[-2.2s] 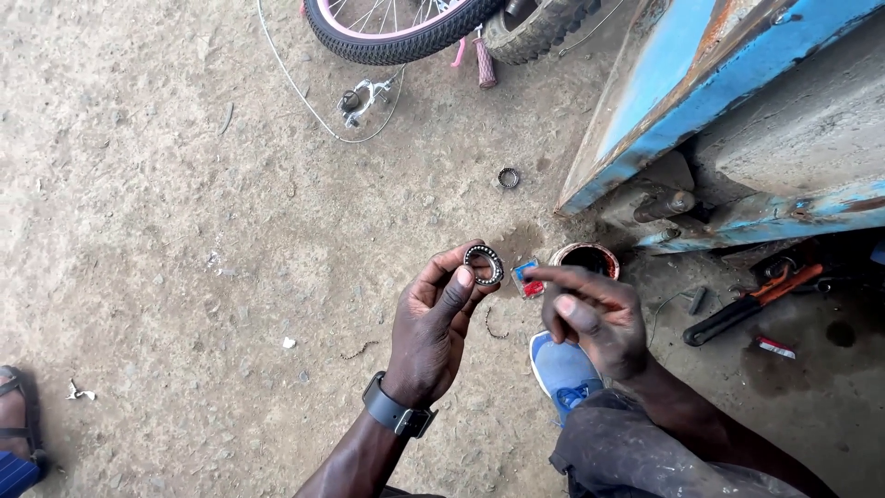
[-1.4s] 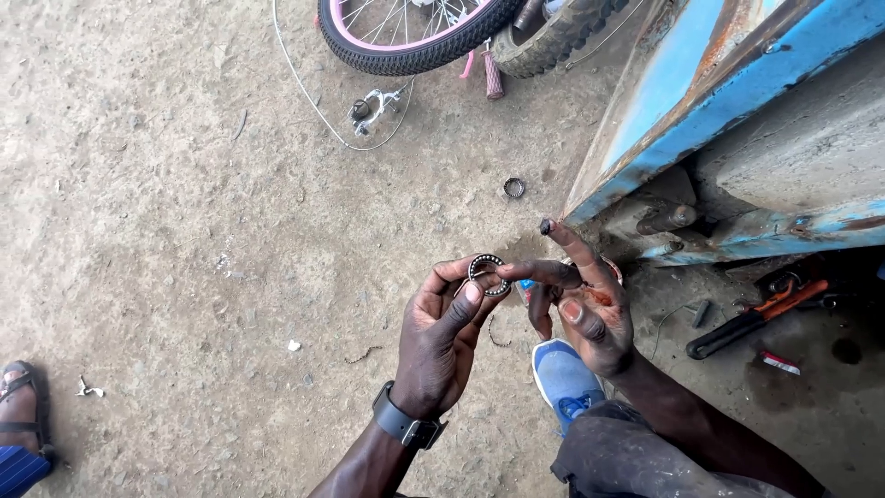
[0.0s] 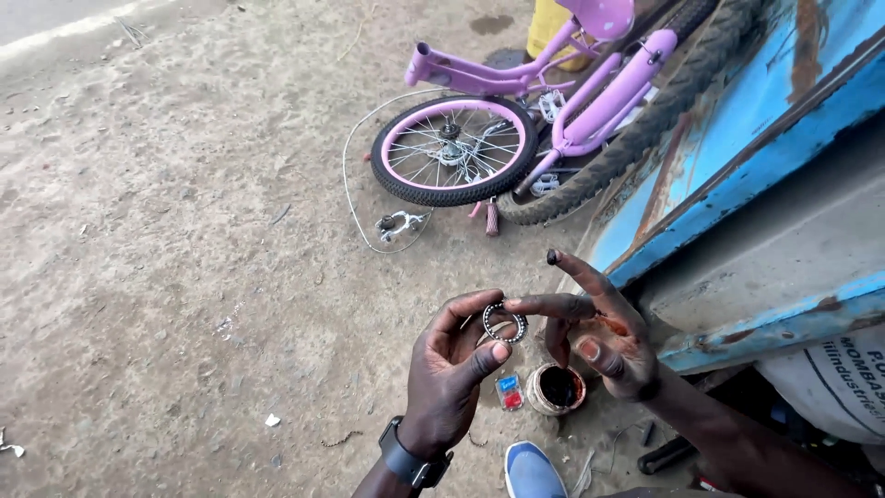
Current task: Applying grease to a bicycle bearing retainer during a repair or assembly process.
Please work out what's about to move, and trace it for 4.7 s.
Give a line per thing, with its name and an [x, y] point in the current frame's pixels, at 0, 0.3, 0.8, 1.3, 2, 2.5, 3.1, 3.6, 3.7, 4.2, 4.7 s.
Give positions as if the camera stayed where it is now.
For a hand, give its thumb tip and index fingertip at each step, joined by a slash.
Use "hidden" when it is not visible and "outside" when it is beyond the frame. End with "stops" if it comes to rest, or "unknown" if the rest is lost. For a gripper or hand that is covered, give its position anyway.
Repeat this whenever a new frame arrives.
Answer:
metal ball bearing retainer ring: [503, 322] [475, 334] [427, 419] [429, 443] [405, 477] [449, 481] [458, 469] [464, 476] [462, 481] [448, 449] [447, 451]
left hand: [506, 348]/[494, 299] [487, 363]/[457, 318] [456, 445]/[402, 389] [461, 465]/[402, 425] [440, 494]/[379, 460] outside/[418, 462] [472, 486]/[443, 460] [424, 473]/[463, 433] [434, 473]/[471, 422] [416, 454]/[445, 421] [412, 456]/[444, 422]
right hand: [586, 348]/[558, 257] [614, 349]/[564, 249] [563, 449]/[509, 288] [577, 430]/[484, 387] outside/[497, 450] outside/[507, 366] outside/[511, 342] outside/[492, 387] outside/[479, 400] [534, 465]/[483, 344] [530, 462]/[482, 345]

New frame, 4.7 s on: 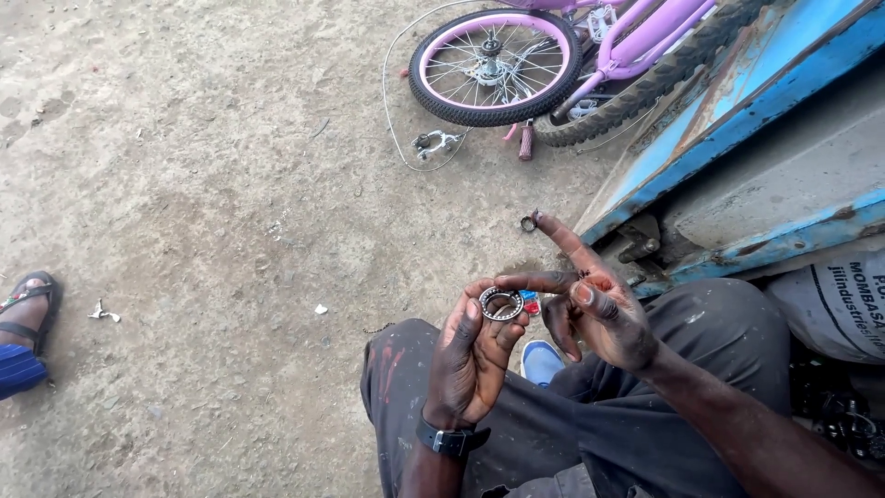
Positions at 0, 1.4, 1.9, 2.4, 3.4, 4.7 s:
left hand: [474, 302]/[497, 285] [479, 301]/[474, 270] [492, 302]/[487, 277] [483, 300]/[472, 275] [503, 308]/[473, 275] [522, 310]/[481, 291]
right hand: [579, 287]/[540, 217] [621, 256]/[555, 207] [589, 272]/[535, 209] [592, 280]/[559, 205] [582, 276]/[534, 211] [597, 263]/[537, 213]

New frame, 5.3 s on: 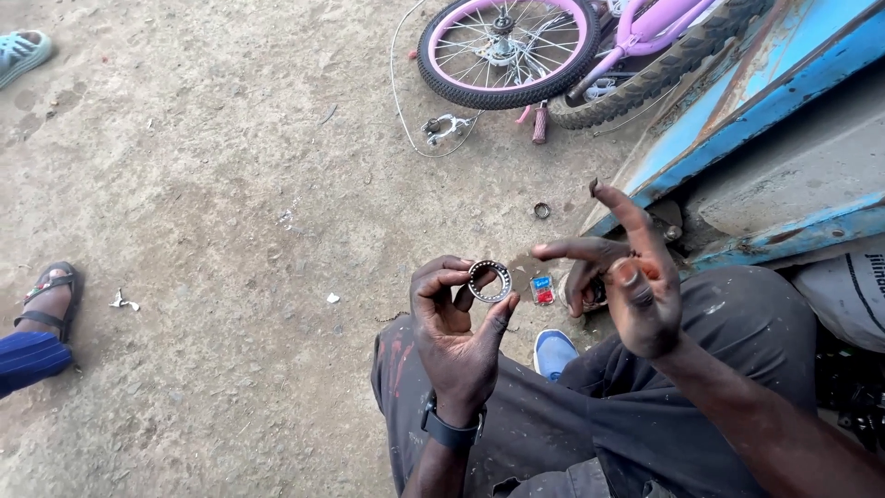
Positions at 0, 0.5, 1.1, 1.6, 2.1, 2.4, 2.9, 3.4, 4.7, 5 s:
metal ball bearing retainer ring: [489, 281] [497, 282] [506, 287] [480, 285] [503, 295] [497, 282] [488, 276] [486, 214] [494, 150] [490, 135]
left hand: [512, 297]/[465, 278] [521, 299]/[479, 278] [530, 300]/[485, 285] [504, 300]/[457, 282] [525, 308]/[484, 286] [521, 293]/[478, 275] [512, 291]/[461, 271] [504, 243]/[460, 204] [503, 173]/[473, 133] [497, 154]/[471, 123]
right hand: [615, 272]/[594, 191] [588, 301]/[565, 218] [624, 291]/[553, 203] [594, 333]/[579, 232] [601, 322]/[558, 227] [612, 318]/[563, 219] [625, 326]/[582, 206] [705, 202]/[627, 112] [712, 111]/[603, 96] [676, 88]/[559, 104]

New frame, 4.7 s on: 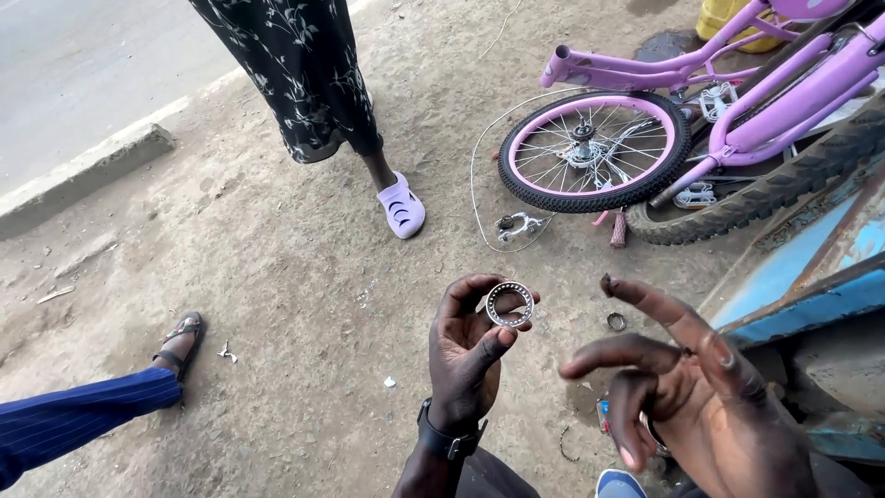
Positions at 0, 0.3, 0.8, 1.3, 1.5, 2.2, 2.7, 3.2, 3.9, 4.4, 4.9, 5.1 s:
metal ball bearing retainer ring: [509, 304] [510, 285] hidden hidden hidden hidden hidden hidden hidden hidden hidden hidden
left hand: [512, 332]/[494, 282] [512, 309]/[497, 269] unknown
right hand: [703, 341]/[606, 283] [676, 295]/[566, 278] unknown

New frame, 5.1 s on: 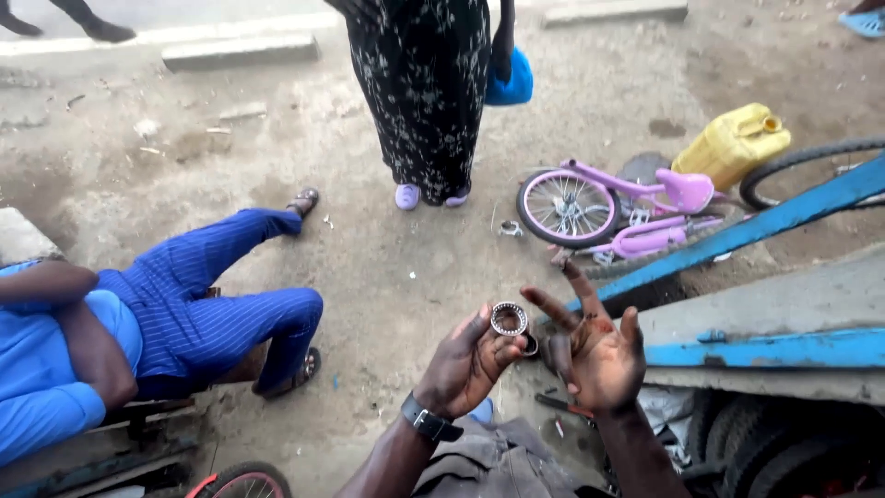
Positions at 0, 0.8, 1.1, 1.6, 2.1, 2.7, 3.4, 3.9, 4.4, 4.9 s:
metal ball bearing retainer ring: [509, 318] [448, 330] [338, 332] [301, 267] [267, 208] [384, 176] [426, 176] [432, 170] [437, 168] [440, 161]
left hand: [487, 308]/[509, 313] [427, 324]/[448, 326] [314, 334]/[335, 328] [242, 292]/[251, 269] [243, 210]/[265, 200] [360, 167]/[386, 164] [405, 171]/[428, 167] [414, 160]/[437, 159] [418, 161]/[437, 161] [422, 163]/[438, 154]
right hand: [632, 308]/[562, 260] [533, 359]/[519, 276] [470, 301]/[423, 267] unknown

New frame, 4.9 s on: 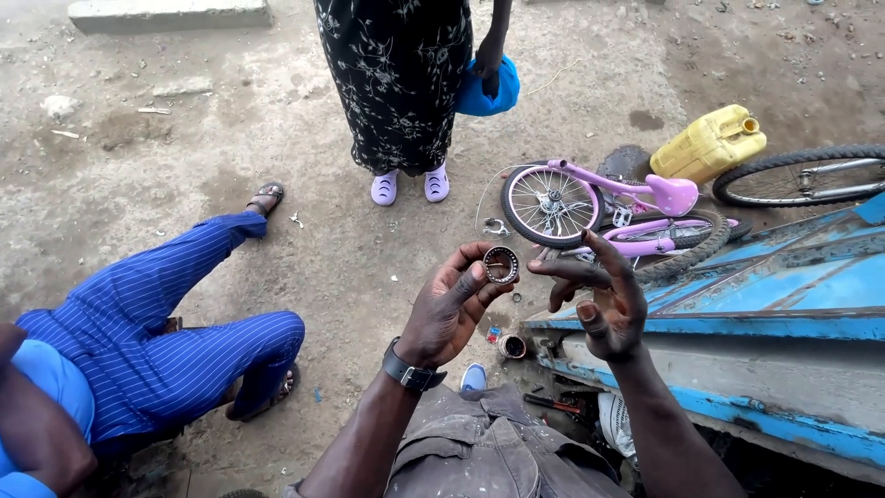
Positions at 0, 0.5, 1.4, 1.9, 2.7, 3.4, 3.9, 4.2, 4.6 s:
metal ball bearing retainer ring: [501, 264] [507, 269] [520, 269] [518, 270] [511, 266] [506, 264] [499, 255] [481, 250] [461, 261]
left hand: [480, 270]/[493, 250] [492, 275]/[499, 250] [503, 273]/[512, 252] [504, 274]/[512, 249] [499, 272]/[508, 244] [500, 283]/[492, 245] [498, 273]/[488, 236] [484, 266]/[470, 231] [460, 278]/[449, 244]
right hand: [584, 309]/[589, 230] [640, 275]/[576, 231] [594, 304]/[534, 260] [637, 298]/[584, 244] [625, 288]/[586, 225] [592, 312]/[577, 236] [589, 314]/[593, 243] [585, 314]/[577, 249] [597, 309]/[585, 252]

